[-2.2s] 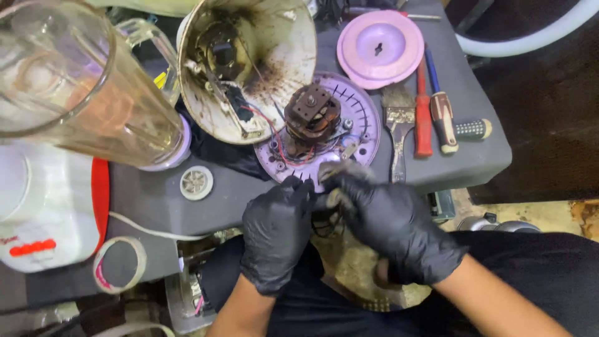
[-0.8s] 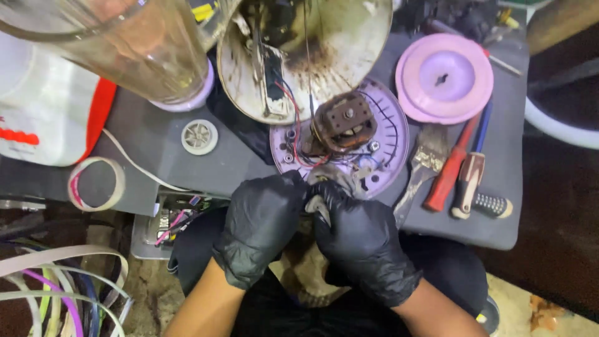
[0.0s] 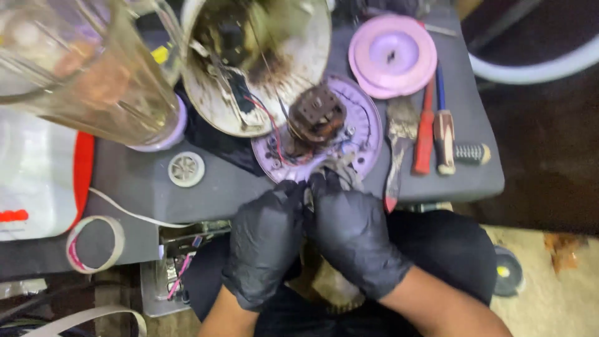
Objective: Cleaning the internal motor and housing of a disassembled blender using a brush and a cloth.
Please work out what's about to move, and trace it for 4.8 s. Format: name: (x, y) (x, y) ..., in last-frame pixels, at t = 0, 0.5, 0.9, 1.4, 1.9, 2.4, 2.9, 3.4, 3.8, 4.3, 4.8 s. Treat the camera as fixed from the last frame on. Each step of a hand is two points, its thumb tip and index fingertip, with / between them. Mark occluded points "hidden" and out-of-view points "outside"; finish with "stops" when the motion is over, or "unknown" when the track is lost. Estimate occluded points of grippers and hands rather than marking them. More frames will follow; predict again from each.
grey cleaning cloth: (337, 173) (336, 163) (320, 170) (326, 170) (300, 179) (299, 179) (309, 180) (357, 177) (398, 182) (385, 185) (400, 174)
left hand: (302, 200)/(304, 183) (302, 188)/(303, 185) (296, 197)/(297, 197) (289, 206)/(304, 181) (288, 216)/(286, 196) (251, 174)/(257, 161) (248, 136)/(217, 101) (254, 136)/(231, 111) (265, 161)/(251, 183) (323, 186)/(333, 174) (333, 185)/(332, 173)
right hand: (313, 206)/(319, 177) (316, 201)/(314, 171) (305, 207)/(304, 177) (310, 208)/(309, 168) (297, 206)/(282, 180) (294, 206)/(286, 180) (311, 216)/(288, 177) (365, 209)/(342, 174) (404, 140)/(391, 140) (378, 141)/(372, 121) (406, 127)/(391, 111)

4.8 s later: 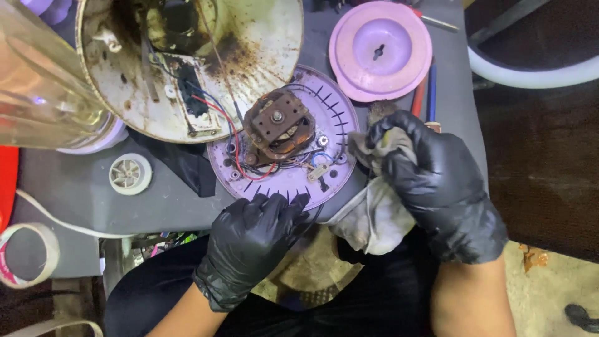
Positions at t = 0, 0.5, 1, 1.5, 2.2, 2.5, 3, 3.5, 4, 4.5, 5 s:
grey cleaning cloth: (374, 204) (367, 196) (366, 193) (358, 202) (368, 197) (360, 203) (358, 202) (356, 201) (352, 203) (349, 206) (358, 205)
left hand: (300, 208)/(300, 195) (306, 209)/(301, 198) (310, 206)/(308, 183) (322, 180)/(308, 162) (308, 164)/(299, 168) (310, 163)/(300, 156) (312, 162)/(305, 150) (297, 188)/(295, 173) (309, 208)/(299, 176) (323, 206)/(289, 168) (299, 210)/(288, 169)
right hand: (385, 151)/(371, 129) (364, 149)/(356, 112) (363, 154)/(345, 131) (357, 171)/(346, 133) (365, 154)/(343, 147) (352, 167)/(331, 139) (348, 165)/(339, 123) (352, 170)/(345, 123) (350, 169)/(351, 123) (348, 172)/(341, 128) (361, 173)/(359, 126)

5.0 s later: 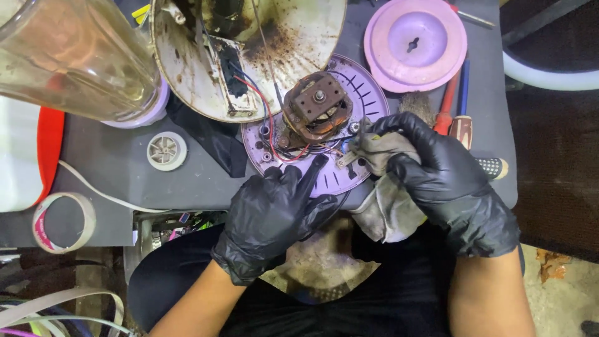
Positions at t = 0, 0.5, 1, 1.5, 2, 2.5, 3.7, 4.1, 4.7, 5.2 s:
grey cleaning cloth: (386, 192) (358, 201) (298, 200) (265, 196) (299, 184) (284, 184) (277, 202) (235, 191) (214, 163) (211, 158)
left hand: (327, 193)/(321, 152) (309, 191)/(284, 209) (292, 191)/(285, 176) (241, 169)/(242, 162) (308, 230)/(286, 166) (277, 193)/(265, 173) (263, 242)/(250, 211) (187, 202)/(192, 205) (197, 195)/(208, 148) (198, 165)/(203, 125)
right hand: (391, 160)/(391, 115) (391, 197)/(365, 146) (329, 209)/(316, 146) (305, 201)/(303, 169) (299, 199)/(299, 177) (279, 217)/(290, 195) (279, 222)/(280, 201) (274, 237)/(265, 205) (236, 232)/(217, 197) (273, 227)/(244, 205)

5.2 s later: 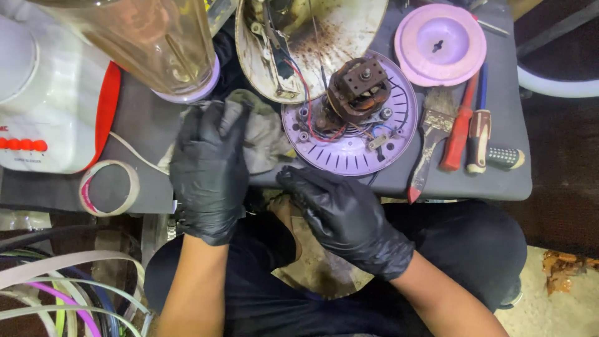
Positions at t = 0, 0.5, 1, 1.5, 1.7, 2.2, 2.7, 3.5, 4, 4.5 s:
grey cleaning cloth: (251, 133) (231, 134) stops
brown and cream screwdriver T-handle: (483, 145) (483, 145) (483, 145) (483, 145) (484, 140) (474, 144) (475, 141) (462, 144) (423, 156) (401, 166)
blue screwdriver shaft: (484, 87) (484, 87) (484, 87) (484, 87) (486, 86) (484, 94) (485, 95) (460, 77) (403, 88) (359, 94)
left hand: (236, 141)/(246, 103) (246, 132)/(256, 103) (351, 184)/(365, 163) (378, 195)/(374, 167) (371, 200)/(368, 174) (378, 190)/(376, 169) (379, 191)/(371, 165) (372, 179)/(384, 155) (421, 160)/(418, 134) (377, 152)/(373, 111)
right hand: (305, 197)/(282, 173) (372, 186)/(363, 168) (416, 175)/(420, 170) (446, 159)/(468, 123) (453, 150)/(488, 114) (456, 154)/(489, 123) (451, 141)/(490, 132) (452, 161)/(477, 131) (411, 172)/(426, 130) (376, 183)/(401, 130)

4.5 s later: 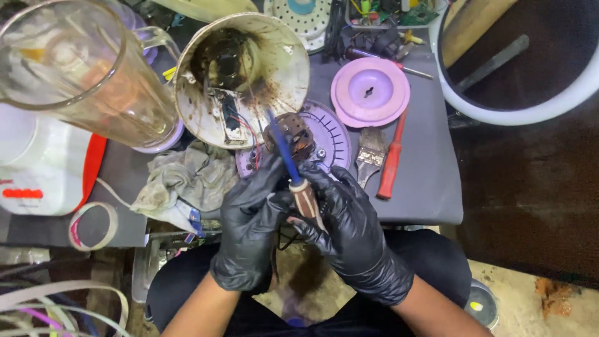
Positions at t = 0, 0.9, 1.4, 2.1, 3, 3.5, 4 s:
brown and cream screwdriver T-handle: (306, 203) (292, 271) (299, 254) (294, 248) (334, 228) (390, 153) (372, 141)
blue screwdriver shaft: (281, 145) (278, 204) (277, 234) (293, 232) hidden hidden hidden
left hand: (285, 193)/(286, 160) (159, 224)/(186, 217) (253, 234)/(264, 229) (280, 235)/(280, 225) (293, 197)/(313, 197) (257, 184)/(266, 173) (258, 189)/(272, 174)
right hand: (295, 216)/(309, 174) (288, 273)/(287, 239) (300, 249)/(316, 238) (302, 246)/(301, 224) (320, 275)/(314, 217) (346, 170)/(350, 163) (335, 179)/(338, 160)

